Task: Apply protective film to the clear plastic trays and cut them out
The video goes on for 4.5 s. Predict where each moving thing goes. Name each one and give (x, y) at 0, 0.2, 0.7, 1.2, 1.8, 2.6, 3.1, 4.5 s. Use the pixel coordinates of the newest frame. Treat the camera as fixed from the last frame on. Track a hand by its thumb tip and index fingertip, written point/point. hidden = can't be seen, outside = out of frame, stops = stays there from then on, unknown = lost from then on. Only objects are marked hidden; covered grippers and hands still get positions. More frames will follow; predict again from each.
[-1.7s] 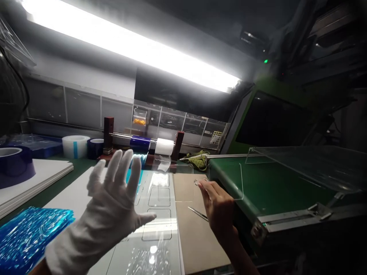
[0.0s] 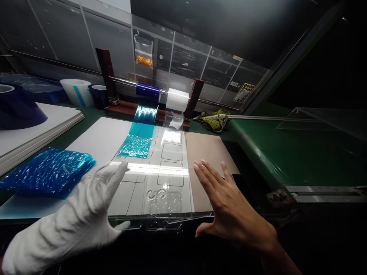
clear plastic tray: (163, 197) (156, 200) (160, 209) (161, 198) (164, 206) (127, 203) (144, 212) (174, 253)
metal tweezers: (211, 171) (211, 171) (211, 171) (211, 171) (211, 171) (211, 171) (208, 165) (188, 246)
left hand: (124, 214)/(125, 165) (118, 221)/(116, 169) (140, 238)/(134, 172) (137, 213)/(143, 170) (129, 228)/(147, 173) (139, 193)/(143, 180) (157, 233)/(147, 187) outside/(179, 207)
right hand: (196, 230)/(194, 166) (191, 226)/(188, 167) (189, 236)/(189, 175) (188, 212)/(184, 164) (201, 219)/(194, 171) (196, 156)/(202, 141) (207, 168)/(206, 170) outside/(177, 261)

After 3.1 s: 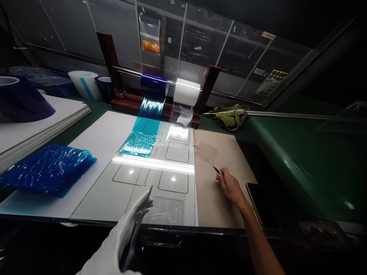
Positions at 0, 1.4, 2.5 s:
clear plastic tray: (138, 228) outside hidden
metal tweezers: (218, 172) outside (243, 212)
left hand: (150, 257)/(144, 195) outside/(177, 232) (117, 239)/(169, 225)
right hand: (218, 175)/(216, 177) outside (203, 212)/(211, 188)

